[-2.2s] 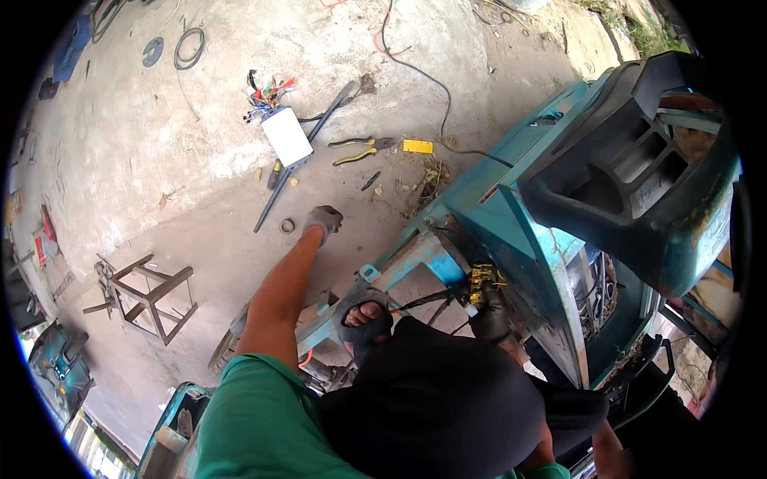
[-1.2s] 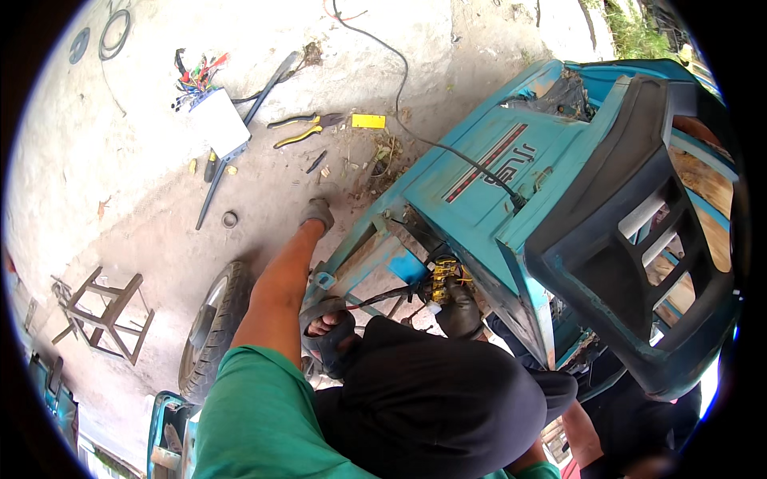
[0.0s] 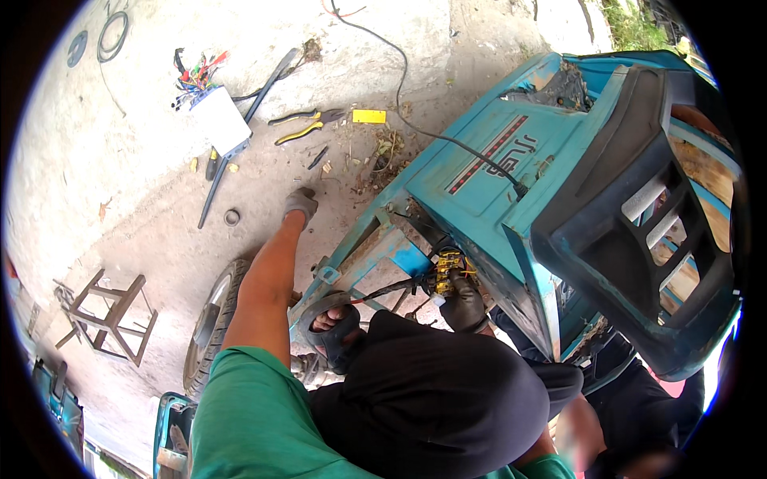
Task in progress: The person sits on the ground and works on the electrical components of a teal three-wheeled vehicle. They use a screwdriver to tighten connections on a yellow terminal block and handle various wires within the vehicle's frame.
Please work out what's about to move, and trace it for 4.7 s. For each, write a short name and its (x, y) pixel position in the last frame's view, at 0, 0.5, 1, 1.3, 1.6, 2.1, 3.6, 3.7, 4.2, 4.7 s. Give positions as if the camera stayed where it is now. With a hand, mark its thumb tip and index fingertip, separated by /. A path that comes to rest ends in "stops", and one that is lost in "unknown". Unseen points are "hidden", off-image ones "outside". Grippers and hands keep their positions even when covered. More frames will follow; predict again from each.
yellow terminal block: (447, 272) (448, 270) (446, 267) (440, 261) (430, 255) (427, 255) (448, 270) stops
left hand: (314, 201)/(313, 192) (300, 200)/(300, 199) (297, 209)/(307, 204) (324, 247)/(336, 248) (370, 311)/(375, 312) (433, 308)/(431, 304) (444, 335)/(446, 330) (444, 335)/(447, 329) (441, 340)/(447, 334) (446, 332)/(448, 324)
right hand: (451, 275)/(441, 272) (448, 276)/(439, 270) (451, 272)/(439, 262) (449, 264)/(436, 252) (443, 259)/(432, 248) (446, 262)/(428, 256) (443, 307)/(433, 298) (441, 307)/(433, 298) (431, 305)/(420, 294) (427, 300)/(416, 290)

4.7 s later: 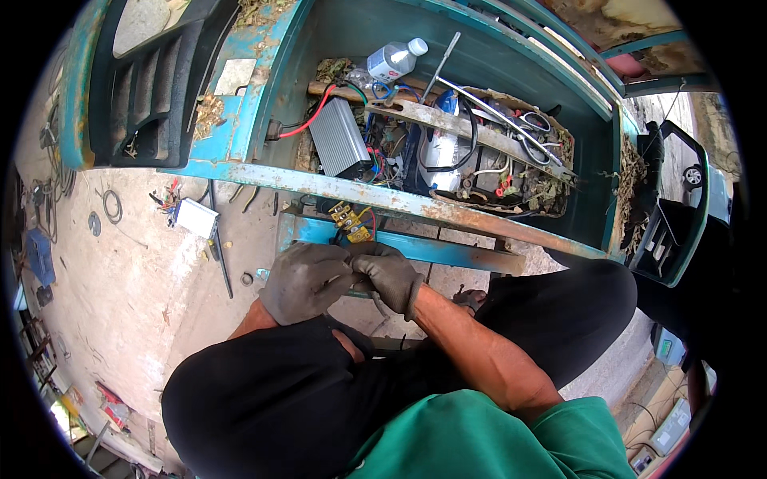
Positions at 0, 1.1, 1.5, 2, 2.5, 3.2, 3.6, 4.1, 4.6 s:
left hand: (349, 278)/(346, 269) (338, 258)/(340, 250) (345, 259)/(346, 248) (339, 253)/(340, 244) (350, 234)/(351, 226) (344, 236)/(345, 230) (325, 230)/(328, 219) stops
right hand: (352, 260)/(345, 256) (351, 257)/(343, 246) (357, 248)/(349, 236) (365, 244)/(357, 232) (373, 217)/(369, 221) (369, 222)/(362, 226) (370, 223)/(362, 223) (366, 217)/(360, 220) (361, 211)/(357, 211)

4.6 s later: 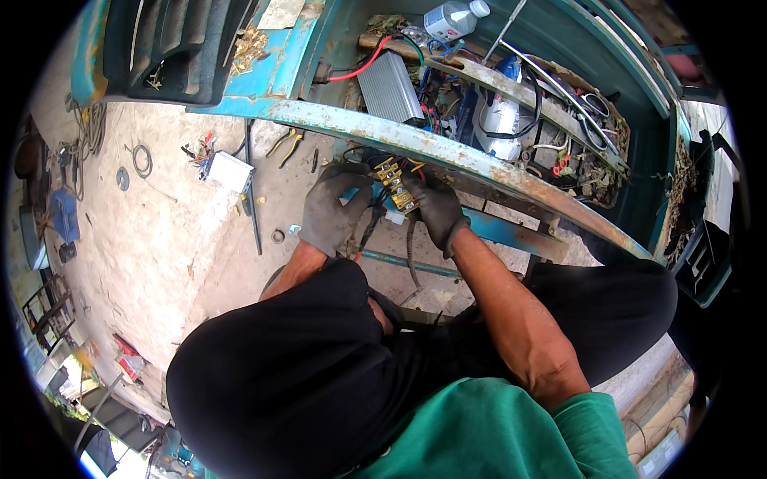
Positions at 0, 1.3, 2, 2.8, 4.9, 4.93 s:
left hand: (367, 192)/(369, 180) (392, 185)/(389, 184) (394, 183)/(391, 176) (391, 185)/(388, 176) (391, 189)/(389, 186) (392, 186)/(389, 184)

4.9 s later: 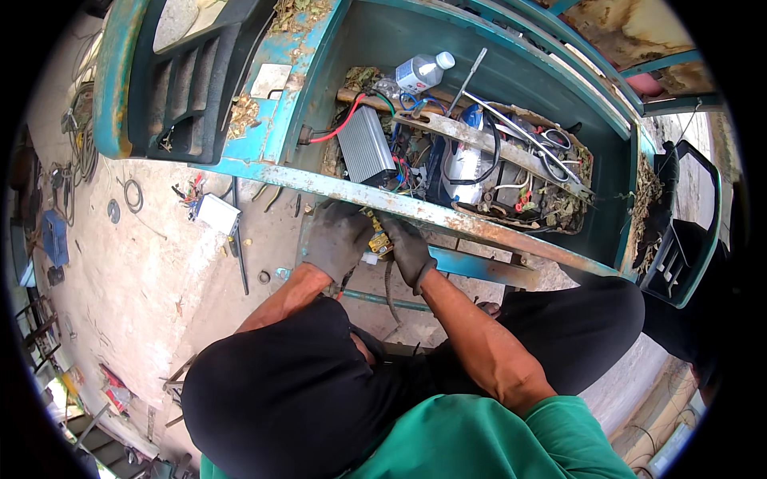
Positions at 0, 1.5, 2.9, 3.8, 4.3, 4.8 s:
left hand: (368, 231)/(366, 229) (365, 228)/(366, 221) (351, 218)/(354, 210) (369, 228)/(367, 228) (371, 227)/(370, 226) (329, 221)/(331, 210)

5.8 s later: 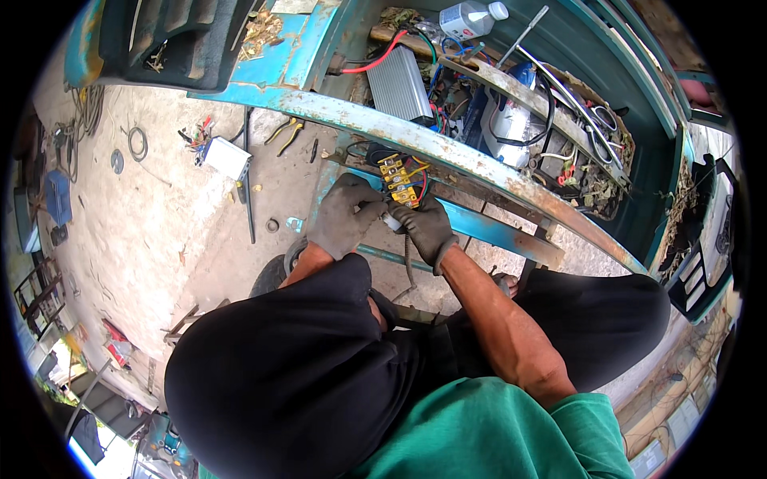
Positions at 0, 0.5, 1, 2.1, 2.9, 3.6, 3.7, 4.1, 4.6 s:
left hand: (376, 213)/(379, 203) (361, 207)/(366, 198) (354, 201)/(363, 193) (349, 185)/(360, 184) (376, 203)/(380, 196) (377, 209)/(382, 201) (374, 207)/(381, 196) (358, 200)/(368, 182) (371, 201)/(378, 195)
right hand: (391, 203)/(388, 199) (389, 207)/(387, 201) (394, 211)/(389, 199) (421, 193)/(415, 179) (424, 180)/(418, 178) (423, 181)/(416, 178) (423, 181)/(417, 178) (415, 183)/(413, 176) (389, 209)/(396, 182)

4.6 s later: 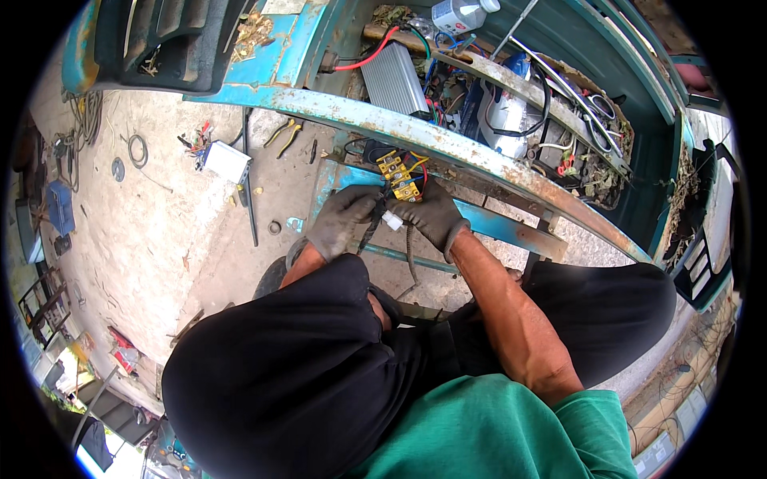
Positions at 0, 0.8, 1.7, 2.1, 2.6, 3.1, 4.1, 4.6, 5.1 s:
left hand: (370, 198)/(377, 193) (385, 201)/(382, 192) (389, 203)/(385, 190) (392, 199)/(384, 192) (391, 201)/(383, 192) (393, 201)/(381, 193) (390, 204)/(392, 198) (395, 199)/(386, 192) (398, 197)/(386, 191)
right hand: (389, 206)/(395, 179) (389, 208)/(390, 183) (401, 188)/(394, 180) (412, 182)/(397, 184) (408, 180)/(395, 184) (406, 182)/(397, 185) (412, 190)/(405, 183) (416, 186)/(406, 188) (427, 196)/(422, 186)

